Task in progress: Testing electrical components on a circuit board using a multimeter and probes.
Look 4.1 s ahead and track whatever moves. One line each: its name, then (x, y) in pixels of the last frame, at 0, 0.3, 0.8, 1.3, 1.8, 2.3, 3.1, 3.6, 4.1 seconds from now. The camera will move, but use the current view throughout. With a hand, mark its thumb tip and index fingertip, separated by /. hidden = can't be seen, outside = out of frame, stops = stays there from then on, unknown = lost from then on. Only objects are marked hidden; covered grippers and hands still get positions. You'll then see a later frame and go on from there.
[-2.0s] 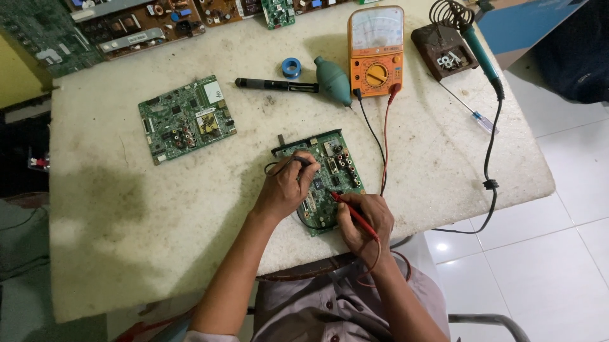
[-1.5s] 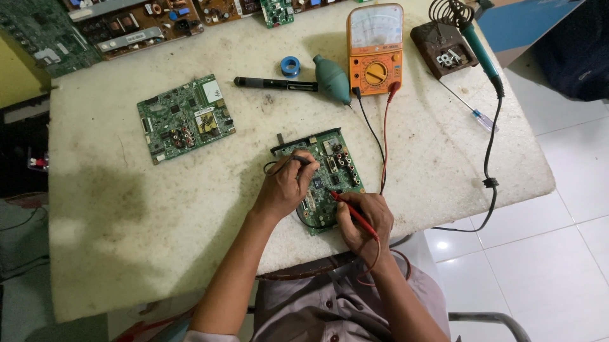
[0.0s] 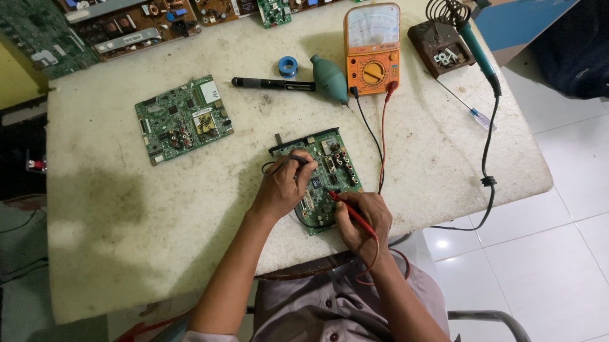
red multimeter probe: (352, 212) (352, 213) (352, 213) (352, 213) (352, 213) (352, 213) (352, 213) (362, 197) (361, 187)
right hand: (338, 204)/(339, 198) (338, 204)/(339, 198) (339, 204)/(339, 199) (339, 205)/(339, 199) (339, 205)/(339, 199) (339, 205)/(339, 199) (339, 206)/(339, 200) (334, 192)/(349, 190) (335, 197)/(355, 189)

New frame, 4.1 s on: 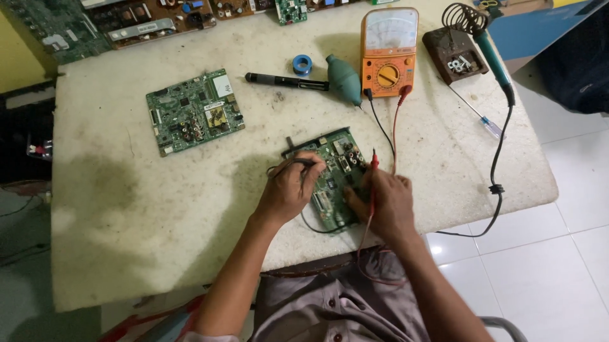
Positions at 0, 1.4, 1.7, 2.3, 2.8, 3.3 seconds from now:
green circuit board with black edge bracket: (333, 180) (320, 176) stops
red multimeter probe: (372, 188) (370, 208) (365, 212) stops
black multimeter probe: (304, 161) (305, 152) (307, 153) (312, 151) (308, 150) (314, 150)
left hand: (325, 165)/(323, 163) (317, 158)/(314, 159) (315, 156)/(315, 157) (322, 160)/(317, 159) (318, 158)/(316, 159) (325, 163)/(318, 160)
right hand: (345, 196)/(366, 190) (364, 205)/(358, 184) (355, 202)/(351, 195) stops

